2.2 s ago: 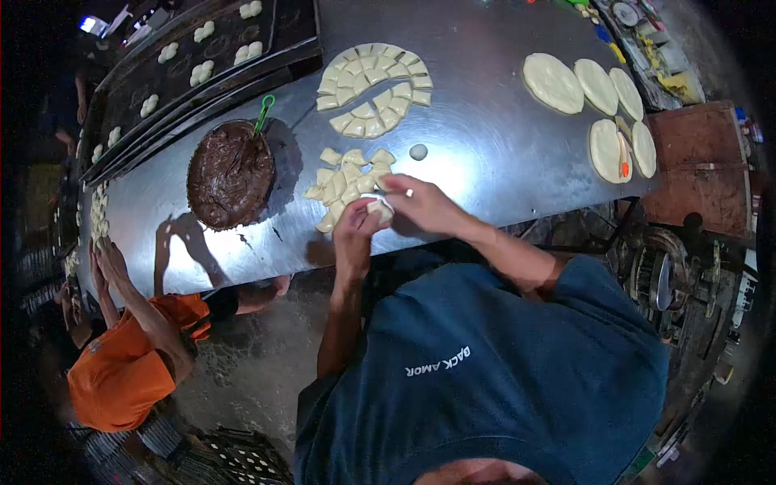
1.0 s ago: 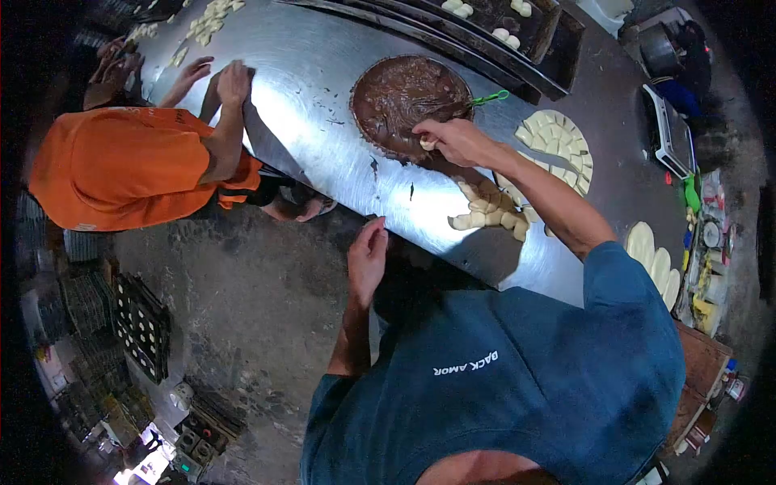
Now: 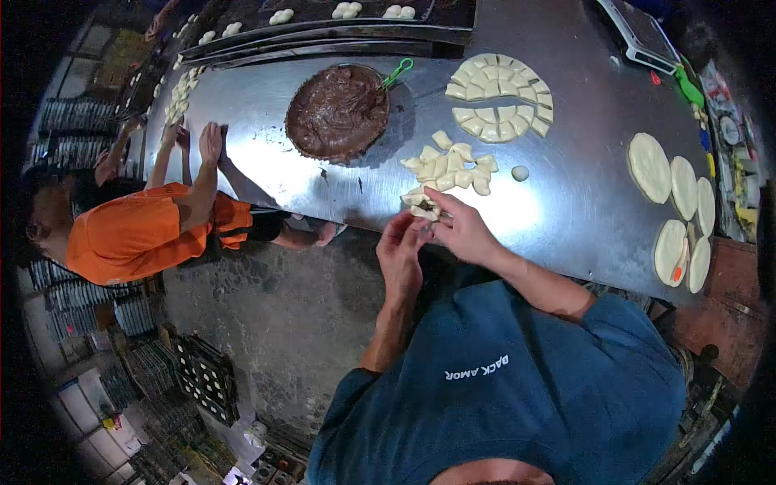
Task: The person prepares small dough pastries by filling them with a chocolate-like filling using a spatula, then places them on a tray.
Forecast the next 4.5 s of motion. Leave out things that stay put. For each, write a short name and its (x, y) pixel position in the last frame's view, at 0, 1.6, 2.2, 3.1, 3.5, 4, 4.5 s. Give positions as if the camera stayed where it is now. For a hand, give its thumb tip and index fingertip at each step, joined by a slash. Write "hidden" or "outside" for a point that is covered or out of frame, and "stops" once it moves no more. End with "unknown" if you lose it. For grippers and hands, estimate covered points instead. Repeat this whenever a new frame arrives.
filled dough piece: (424, 207) (541, 219) (533, 199) (519, 170) stops
filled dough piece: hidden (424, 196) (365, 221) (384, 204) (482, 188) (446, 181) (342, 137)
left hand: (415, 221)/(413, 214) (427, 200)/(421, 192) (374, 219)/(363, 210) (380, 197)/(376, 185) (473, 195)/(473, 184) (446, 197)/(443, 180) (338, 222)/(336, 209)
right hand: (437, 213)/(427, 189) (545, 242)/(542, 233) (546, 219)/(545, 217) (527, 159)/(537, 143) (486, 189)/(485, 177) (459, 174)/(457, 158) (353, 133)/(335, 129)

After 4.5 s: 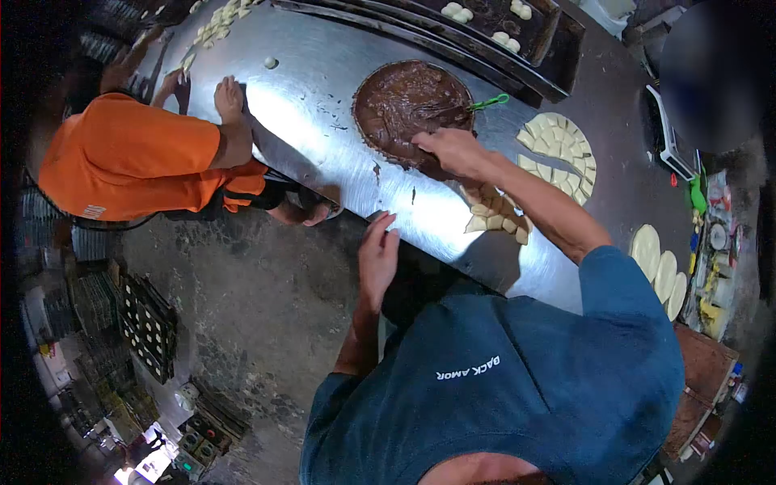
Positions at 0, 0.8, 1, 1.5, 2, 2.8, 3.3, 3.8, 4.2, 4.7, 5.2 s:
filled dough piece: (423, 144) (468, 215) (486, 229) (471, 220) (505, 243) hidden hidden (557, 270) (556, 243) (565, 237) (565, 237)
filled dough piece: hidden hidden hidden hidden hidden (487, 223) (466, 264) (452, 228) (530, 253) (532, 243) (421, 141)
left hand: (394, 232)/(394, 216) (460, 224)/(461, 220) (492, 248)/(490, 235) (470, 224)/(476, 205) (519, 248)/(524, 235) (491, 229)/(480, 224) (468, 256)/(464, 248) (461, 221)/(449, 203) (530, 252)/(529, 242) (521, 246)/(526, 236) (427, 230)/(425, 215)
right hand: (437, 145)/(419, 133) (492, 228)/(480, 205) (512, 254)/(513, 226) (494, 225)/(496, 214) (529, 250)/(535, 247) (571, 268)/(571, 265) (560, 265)/(560, 263) (567, 271)/(572, 262) (566, 248)/(572, 232) (542, 246)/(539, 225) (438, 149)/(420, 127)

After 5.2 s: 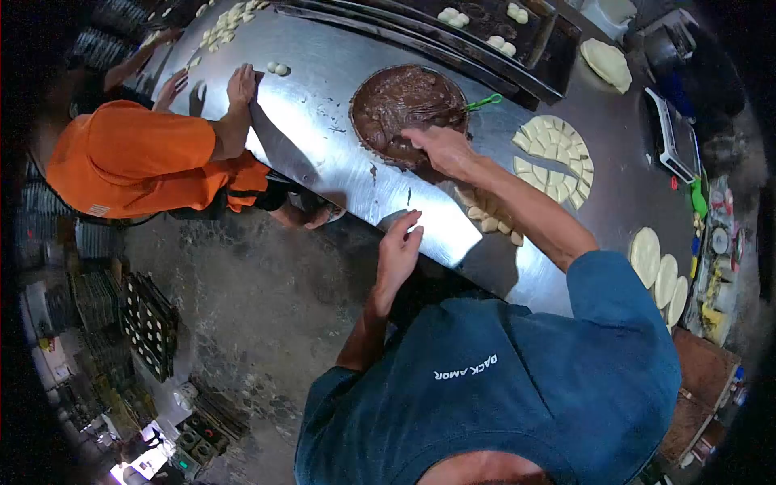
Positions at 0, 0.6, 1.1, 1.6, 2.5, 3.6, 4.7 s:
filled dough piece: (416, 142) (434, 156) (440, 172) (447, 164) (531, 254) (574, 275) (574, 226)
left hand: (420, 229)/(419, 214) (407, 221)/(407, 210) (403, 257)/(404, 248) (403, 220)/(405, 212) (493, 243)/(494, 232) (494, 232)/(493, 215) (552, 224)/(552, 213)
right hand: (432, 149)/(414, 128) (441, 178)/(422, 157) (439, 171)/(442, 156) (439, 159)/(450, 153) (508, 255)/(514, 229) (558, 287)/(561, 278) (563, 285)/(566, 276)

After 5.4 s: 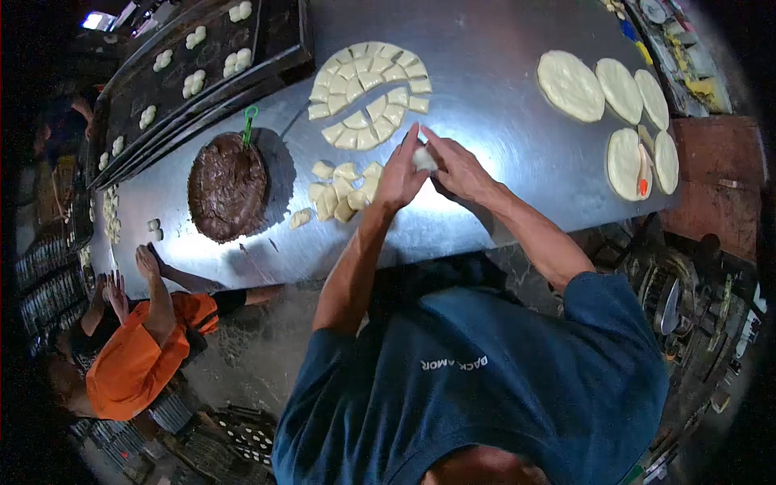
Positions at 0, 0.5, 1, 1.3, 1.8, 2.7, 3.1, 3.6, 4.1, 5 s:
small dough ball: (421, 153) (407, 155) (390, 157) (379, 159) (123, 121) (108, 109) (82, 136) hidden hidden hidden
filled dough piece: (423, 164) (411, 167) (397, 172) (387, 175) (131, 125) (110, 113) (83, 141) hidden hidden hidden
filled dough piece: (430, 159) (417, 161) (401, 163) (390, 165) (129, 119) (111, 104) (84, 132) hidden hidden hidden
filled dough piece: (416, 160) (397, 165) (378, 171) (366, 175) (118, 133) (111, 110) (85, 136) hidden hidden hidden
filled dough piece: (299, 218) (299, 218) (302, 219) (275, 241) (233, 278) (203, 295) (174, 221) (323, 227) (253, 218) (272, 219)
left hand: (428, 172)/(414, 127) (304, 201)/(298, 185) (304, 224)/(299, 218) (302, 259)/(294, 248) (244, 279)/(239, 276) (199, 295)/(205, 291) (196, 222)/(191, 214) (313, 221)/(317, 207) (302, 262)/(280, 246) (263, 307)/(258, 297)
right hand: (439, 175)/(426, 131) (407, 191)/(404, 147) (437, 207)/(423, 192) (386, 155)/(383, 151) (128, 113)/(133, 109) (117, 100)/(120, 89) (181, 218)/(173, 204) (339, 219)/(334, 205) (262, 217)/(252, 192) (281, 218)/(275, 197)

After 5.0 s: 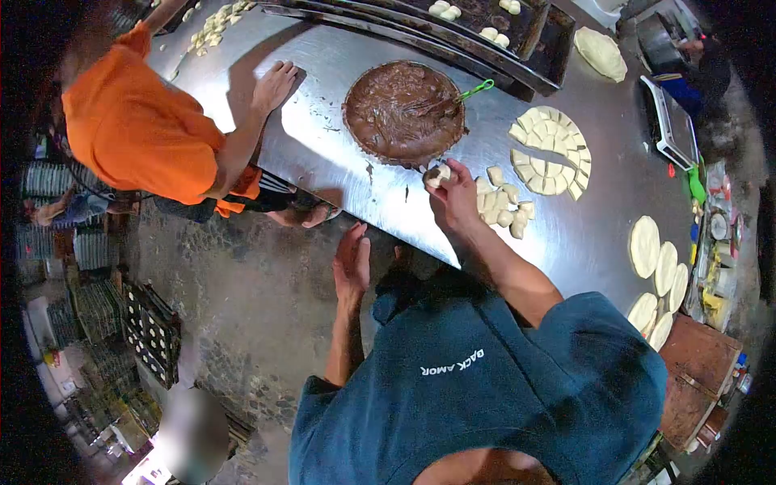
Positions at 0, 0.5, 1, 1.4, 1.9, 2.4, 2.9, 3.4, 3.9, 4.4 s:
filled dough piece: (436, 176) (425, 169) (445, 181) (475, 225) (488, 243) (454, 208) (497, 224) (518, 255) (550, 273) (554, 262)
left hand: (365, 241)/(363, 227) (371, 244)/(371, 232) (418, 217)/(422, 204) (454, 223)/(463, 215) (486, 249)/(487, 237) (445, 206)/(452, 196) (496, 227)/(500, 212) (522, 264)/(526, 250) (524, 245)/(530, 236) (519, 292)/(514, 287)
right hand: (439, 181)/(444, 160) (436, 161)/(435, 153) (445, 187)/(445, 160) (492, 209)/(478, 207) (507, 257)/(506, 239) (470, 218)/(470, 203) (516, 236)/(516, 228) (532, 269)/(538, 263) (553, 282)/(554, 275) (548, 273)/(547, 269)

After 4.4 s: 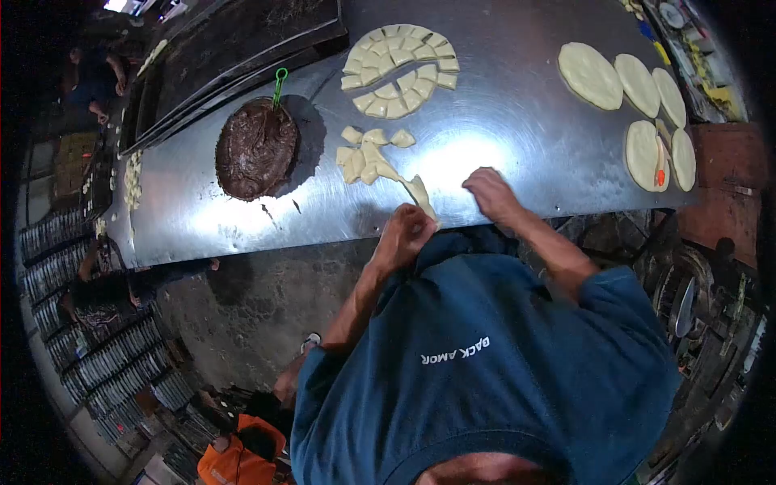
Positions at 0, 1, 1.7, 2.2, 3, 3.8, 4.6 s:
filled dough piece: (466, 166) (461, 138) stops
filled dough piece: (418, 195) (268, 203) (403, 175) (316, 165) (268, 173) (340, 209) (499, 176)
left hand: (433, 224)/(427, 222) (268, 202)/(266, 190) (390, 168)/(391, 158) (335, 205)/(313, 185) (284, 220)/(286, 208) (328, 208)/(327, 198) (399, 145)/(395, 128)
right hand: (468, 181)/(464, 178) (378, 204)/(376, 188) (412, 174)/(409, 163) (312, 163)/(310, 146) (275, 174)/(261, 177) (351, 205)/(342, 193) (514, 197)/(508, 188)

